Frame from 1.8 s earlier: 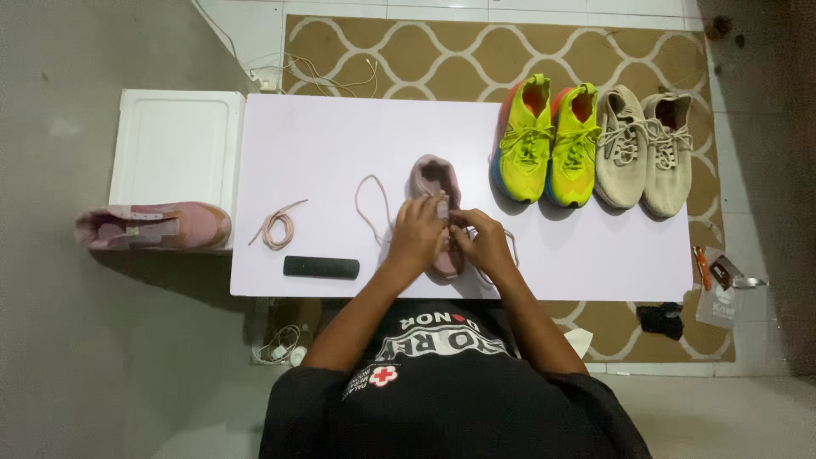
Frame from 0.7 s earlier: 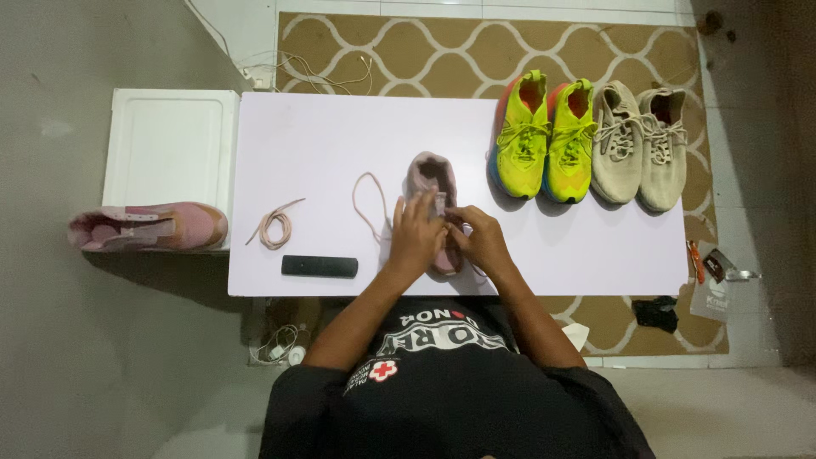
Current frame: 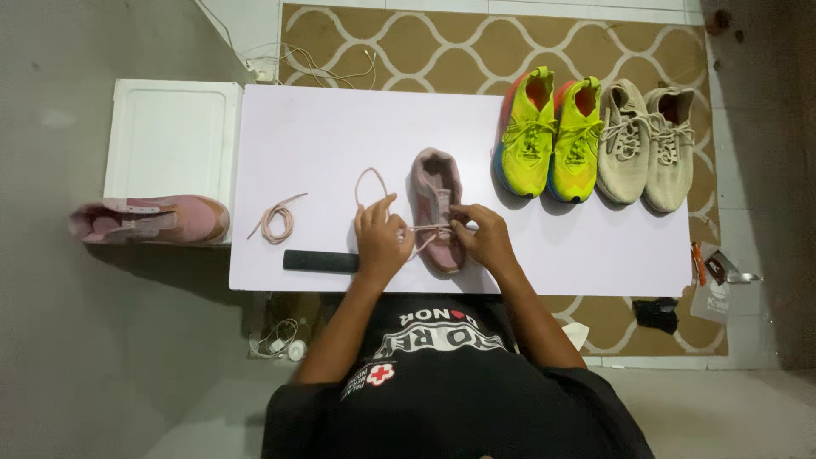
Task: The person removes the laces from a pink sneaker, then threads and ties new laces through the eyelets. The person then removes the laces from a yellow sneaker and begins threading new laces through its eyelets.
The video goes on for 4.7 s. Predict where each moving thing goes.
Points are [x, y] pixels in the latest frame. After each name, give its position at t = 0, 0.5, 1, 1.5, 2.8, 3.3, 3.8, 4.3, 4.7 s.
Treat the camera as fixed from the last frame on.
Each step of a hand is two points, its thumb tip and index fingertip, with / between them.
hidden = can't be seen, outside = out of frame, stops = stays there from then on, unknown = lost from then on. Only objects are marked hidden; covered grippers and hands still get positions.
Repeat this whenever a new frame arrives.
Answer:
pink shoelace: [411, 229] [419, 228] [406, 227] [413, 226] [405, 230] [385, 217] [402, 226] [399, 226] [372, 208]
left hand: [407, 231]/[401, 228] [450, 232]/[447, 221] [402, 222]/[401, 222] [441, 227]/[437, 196] [392, 228]/[385, 223] [447, 232]/[442, 225] [390, 217]/[386, 217] [382, 207]/[381, 194] [432, 229]/[440, 220]
right hand: [453, 224]/[452, 207] [452, 227]/[450, 210] [453, 226]/[451, 209] [453, 225]/[452, 209] [454, 226]/[453, 210] [453, 227]/[452, 210] [452, 225]/[452, 212] [452, 226]/[445, 217] [442, 238]/[442, 224]

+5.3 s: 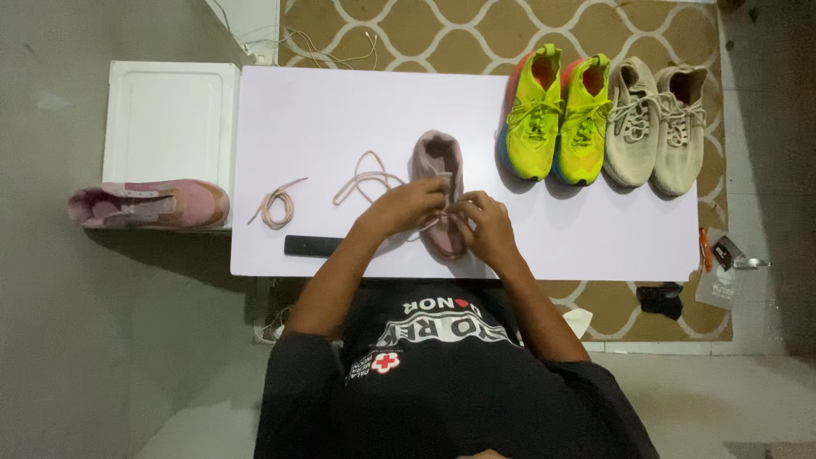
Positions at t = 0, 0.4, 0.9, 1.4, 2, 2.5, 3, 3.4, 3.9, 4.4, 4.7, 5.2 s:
pink shoelace: [377, 189] [379, 191] [397, 197] [381, 191] [391, 182] [392, 184] [383, 186] [382, 186] [386, 186] [436, 213] [428, 215] [454, 213]
left hand: [437, 210]/[441, 205] [441, 216]/[443, 209] [441, 213]/[441, 207] [441, 214]/[442, 207] [440, 212]/[442, 206] [444, 215]/[448, 206] [427, 216]/[437, 206] [436, 210]/[444, 196] [432, 202]/[442, 180] [429, 209]/[431, 207] [433, 211]/[436, 202] [432, 203]/[437, 203]
right hand: [454, 219]/[454, 212] [453, 219]/[455, 209] [473, 214]/[475, 198] [456, 222]/[461, 215] [449, 221]/[454, 207] [451, 218]/[448, 203] [449, 217]/[455, 211] [450, 218]/[456, 210] [458, 215]/[464, 191] [460, 216]/[462, 204] [443, 213]/[449, 208] [507, 212]/[511, 211]

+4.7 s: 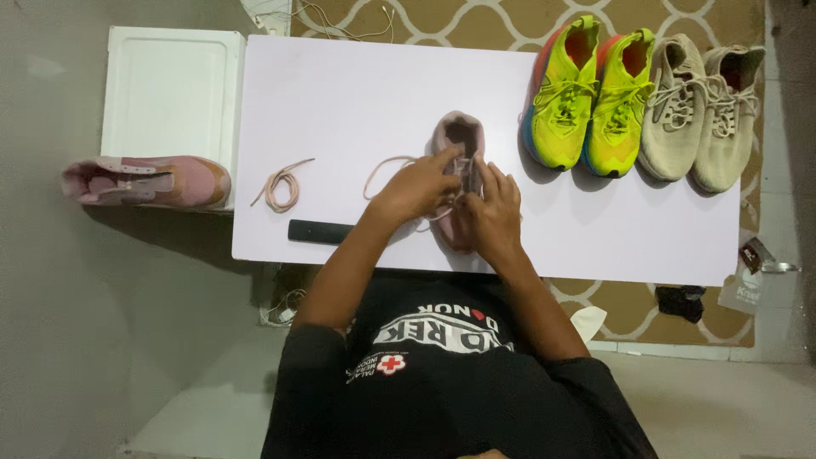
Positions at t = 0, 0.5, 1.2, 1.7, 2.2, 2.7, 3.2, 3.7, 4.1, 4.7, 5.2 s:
pink shoelace: [444, 208] [471, 206] [448, 206] [474, 205] [461, 204] [463, 204] [482, 203] [488, 200] [485, 204] [479, 202] [476, 201]
right hand: [459, 206]/[466, 200] [529, 208]/[533, 207] [463, 206]/[469, 201] [522, 211]/[527, 208] [469, 208]/[471, 192] [475, 214]/[480, 206] [506, 207]/[515, 193] [466, 209]/[471, 196] [487, 209]/[490, 184] [465, 204]/[470, 196] [466, 205]/[469, 193]

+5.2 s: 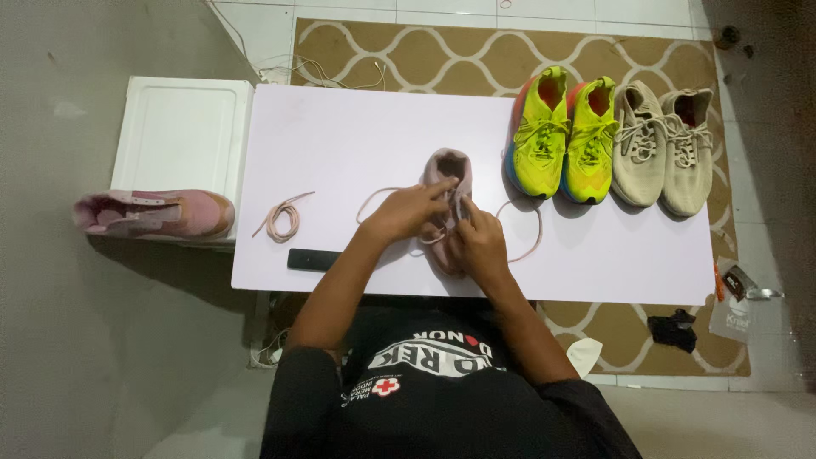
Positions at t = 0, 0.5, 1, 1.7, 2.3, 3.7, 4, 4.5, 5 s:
left hand: [429, 239]/[446, 218] [430, 232]/[449, 212] [431, 236]/[443, 221] [454, 247]/[446, 240] [448, 239]/[444, 236] [441, 255]/[437, 232] [439, 251]/[448, 223] [441, 259]/[447, 215] [441, 260]/[447, 215]
right hand: [454, 233]/[457, 222] [451, 228]/[457, 224] [469, 228]/[470, 213] [465, 251]/[464, 234] [448, 248]/[452, 231] [461, 243]/[457, 230] [445, 241]/[452, 223] stops

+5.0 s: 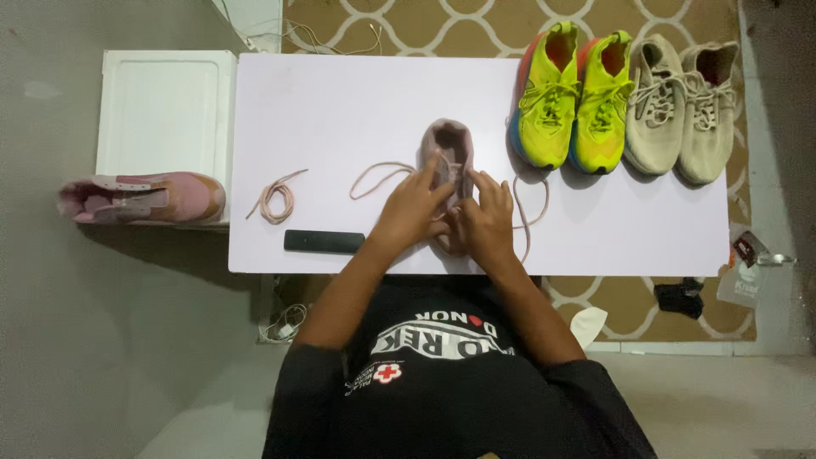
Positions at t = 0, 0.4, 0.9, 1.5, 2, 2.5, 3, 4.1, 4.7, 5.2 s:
pink shoelace: [459, 210] [475, 206] [464, 209] [466, 212] [485, 210] [474, 213] [473, 213] [490, 215] [490, 215] [512, 218]
right hand: [455, 215]/[460, 209] [489, 200]/[490, 197] [455, 219]/[458, 214] [462, 221]/[467, 209] [505, 204]/[508, 206] [461, 214]/[467, 208] [469, 214]/[471, 198] [469, 213]/[477, 214] [470, 214]/[472, 211] [462, 221]/[464, 215]

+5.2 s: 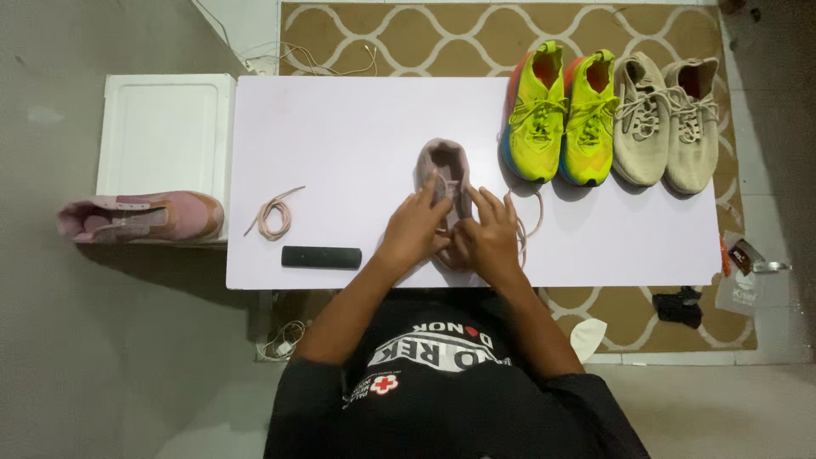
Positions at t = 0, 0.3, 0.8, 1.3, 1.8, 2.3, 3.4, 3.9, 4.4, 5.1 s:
pink shoelace: [507, 229] [495, 227] [515, 217] [522, 222] [519, 224] [493, 227] [519, 225] [514, 225] [502, 224] [497, 226]
left hand: [449, 244]/[452, 197] [450, 250]/[450, 205] [449, 245]/[452, 205] [452, 247]/[452, 207] [450, 248]/[445, 204] [447, 250]/[442, 206] [439, 244]/[445, 209] [439, 239]/[443, 208] [456, 233]/[450, 208] [463, 240]/[461, 222]
right hand: [459, 234]/[461, 228] [507, 215]/[512, 214] [461, 229]/[465, 219] [463, 231]/[470, 225] [466, 230]/[470, 225] [501, 214]/[502, 204] [454, 232]/[456, 227] [454, 228]/[458, 224] [509, 219]/[509, 213] [488, 226]/[490, 215]

